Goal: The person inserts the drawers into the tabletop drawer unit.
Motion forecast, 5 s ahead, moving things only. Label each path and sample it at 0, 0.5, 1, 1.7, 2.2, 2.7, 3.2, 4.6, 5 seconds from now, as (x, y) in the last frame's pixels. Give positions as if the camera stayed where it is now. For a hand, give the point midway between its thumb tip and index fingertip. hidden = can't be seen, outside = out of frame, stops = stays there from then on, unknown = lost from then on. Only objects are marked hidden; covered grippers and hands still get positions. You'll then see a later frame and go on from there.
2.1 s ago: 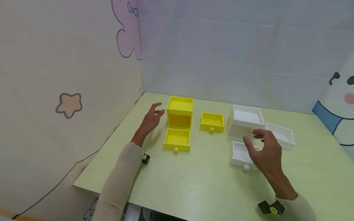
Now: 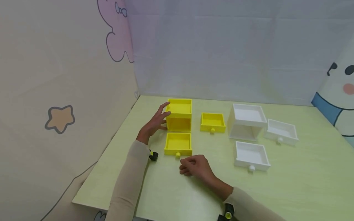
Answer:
yellow drawer with knob: (179, 144) (179, 144) (179, 143) (179, 143) (177, 143) (179, 141) (179, 140) (178, 133) (178, 133)
right hand: (180, 163) (176, 161) (174, 159) (175, 156) (174, 153) (174, 152) (175, 150) (174, 144) (174, 143)

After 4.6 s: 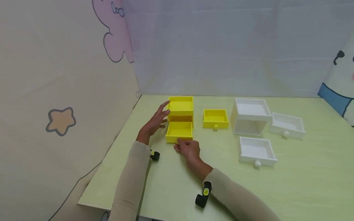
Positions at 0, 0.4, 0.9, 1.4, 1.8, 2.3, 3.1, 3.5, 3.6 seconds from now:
right hand: (176, 142) (177, 141) (176, 141) (177, 142) (178, 140) (178, 139) (179, 137) stops

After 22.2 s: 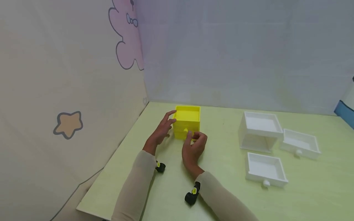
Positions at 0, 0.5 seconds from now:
left hand: (175, 115) (173, 98)
right hand: (192, 133) (212, 141)

